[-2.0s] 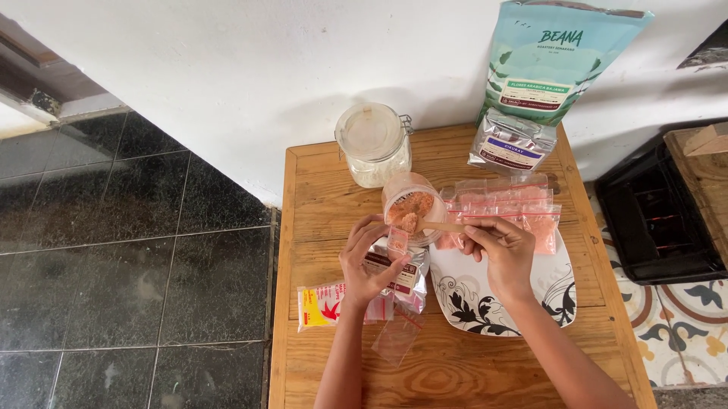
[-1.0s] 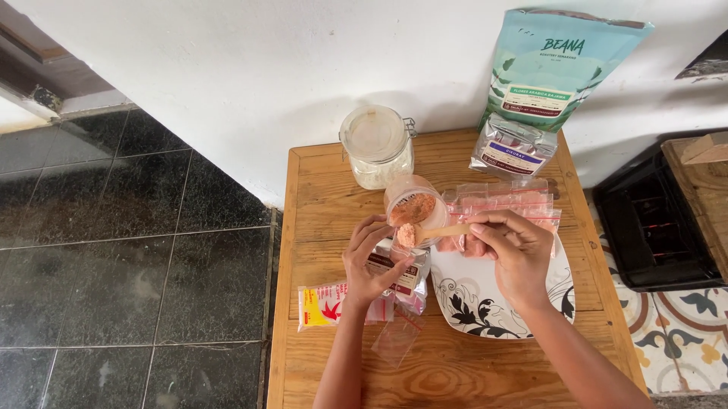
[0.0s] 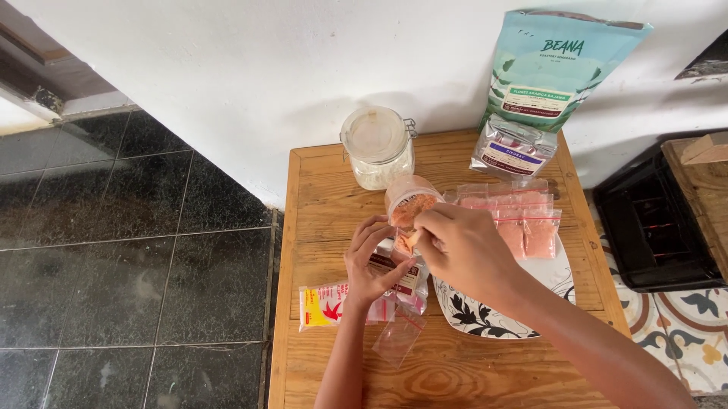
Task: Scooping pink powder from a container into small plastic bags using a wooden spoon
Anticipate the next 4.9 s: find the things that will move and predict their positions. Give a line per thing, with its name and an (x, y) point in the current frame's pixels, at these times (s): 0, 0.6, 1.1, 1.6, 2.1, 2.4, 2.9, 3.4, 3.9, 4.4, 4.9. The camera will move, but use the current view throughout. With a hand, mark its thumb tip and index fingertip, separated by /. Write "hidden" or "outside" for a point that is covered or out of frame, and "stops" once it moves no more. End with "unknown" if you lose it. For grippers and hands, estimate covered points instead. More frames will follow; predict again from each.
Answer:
small wooden spoon: (414, 239) (417, 232) (422, 224) (420, 222) (418, 225) (424, 232) (430, 243) (425, 237) (426, 232) stops
right hand: (424, 227)/(416, 235) (431, 225)/(421, 230) (444, 235)/(430, 238) (439, 234)/(424, 225) (442, 241)/(429, 238) (439, 249)/(430, 250) (451, 273)/(444, 265) (454, 255)/(440, 252) (444, 247)/(435, 248) (452, 234)/(449, 234) (446, 253)/(437, 255)

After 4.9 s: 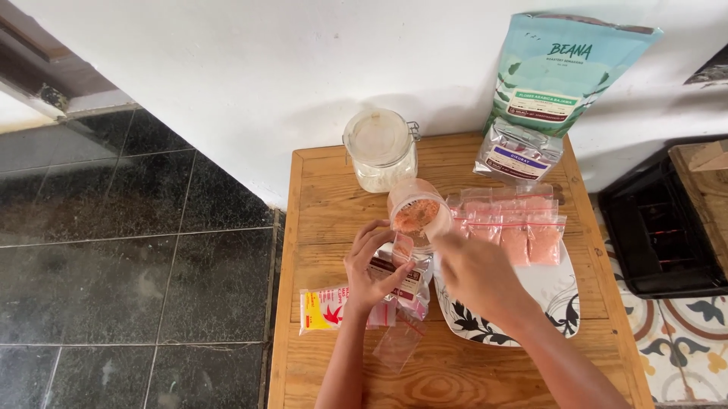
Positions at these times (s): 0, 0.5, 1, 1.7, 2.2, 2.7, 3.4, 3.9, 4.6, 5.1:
small wooden spoon: (430, 232) (435, 225) (428, 219) (417, 223) (413, 224) (411, 231) (441, 239) (442, 244) (457, 241) (444, 245)
right hand: (450, 257)/(441, 259) (450, 239)/(444, 239) (438, 234)/(435, 230) (433, 245)/(433, 238) (439, 248)/(434, 245) (421, 245)/(422, 254) (455, 248)/(446, 245) (462, 257)/(455, 254) (495, 254)/(486, 244) (480, 254)/(469, 249)

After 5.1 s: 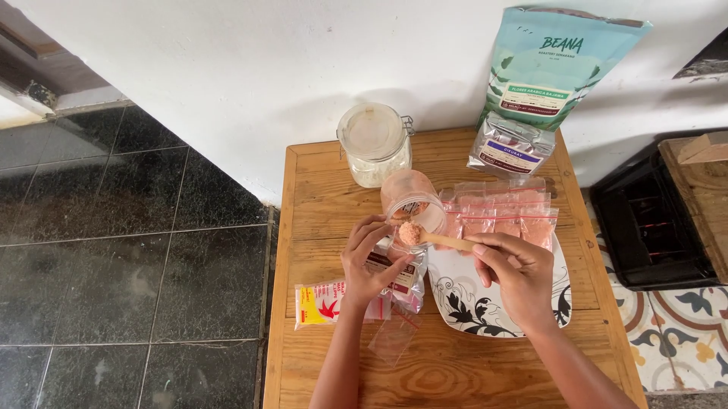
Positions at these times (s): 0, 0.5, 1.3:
right hand: (475, 248)/(464, 243) (470, 248)/(457, 244) (410, 233)/(419, 243)

